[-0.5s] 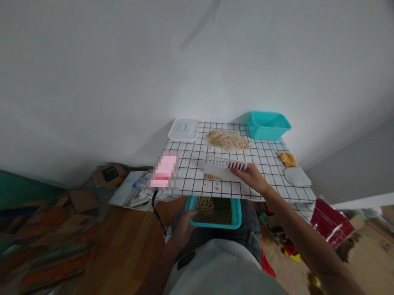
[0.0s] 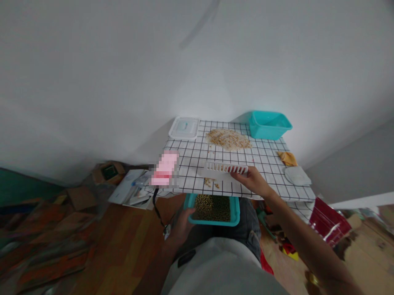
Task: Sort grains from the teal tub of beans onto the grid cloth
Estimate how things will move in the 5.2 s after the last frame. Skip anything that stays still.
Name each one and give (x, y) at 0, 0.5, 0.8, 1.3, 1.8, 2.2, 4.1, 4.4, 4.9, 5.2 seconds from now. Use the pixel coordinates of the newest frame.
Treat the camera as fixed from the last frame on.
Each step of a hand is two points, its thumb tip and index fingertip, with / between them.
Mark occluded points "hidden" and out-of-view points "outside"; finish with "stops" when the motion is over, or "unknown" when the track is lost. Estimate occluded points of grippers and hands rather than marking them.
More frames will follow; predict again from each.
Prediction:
white slotted plastic tray: (225, 171) (224, 175) (224, 174) (222, 176) (225, 175) (220, 176) (235, 187) (238, 172) (224, 171) (226, 174)
right hand: (233, 175)/(230, 174) (232, 178)/(228, 177) (232, 177)/(228, 174) (231, 179)/(226, 177) (233, 180)/(228, 178) (228, 179)/(223, 176) (244, 190)/(239, 189) (246, 179)/(241, 176) (232, 174)/(229, 175) (234, 178)/(231, 177)

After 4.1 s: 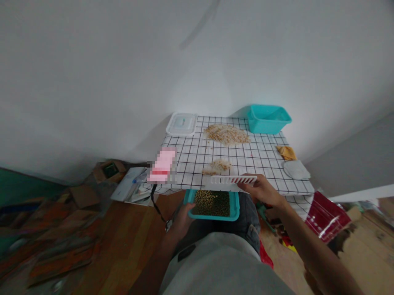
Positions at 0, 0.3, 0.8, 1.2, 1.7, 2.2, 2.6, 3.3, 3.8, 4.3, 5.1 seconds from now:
white slotted plastic tray: (232, 182) (235, 167) (221, 167) (223, 169) (223, 174) (232, 167) (223, 170) (220, 171) (220, 171) (223, 182) (229, 175)
right hand: (241, 184)/(236, 184) (244, 174)/(238, 170) (228, 169)/(226, 171) (231, 173)/(228, 172) (232, 178)/(228, 177) (240, 172)/(237, 171) (233, 174)/(230, 174) (229, 175)/(224, 173) (228, 175)/(223, 173) (233, 184)/(228, 184) (237, 179)/(233, 178)

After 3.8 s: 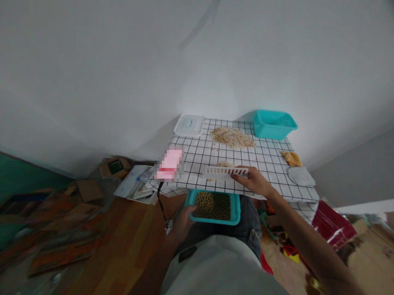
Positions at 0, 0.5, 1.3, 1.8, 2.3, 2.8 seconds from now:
white slotted plastic tray: (226, 172) (229, 183) (235, 176) (235, 178) (226, 169) (235, 167)
right hand: (234, 177)/(229, 174) (238, 185)/(234, 185) (242, 181)/(238, 180) (242, 183)/(238, 181) (235, 174)/(232, 174) (243, 171)/(239, 167)

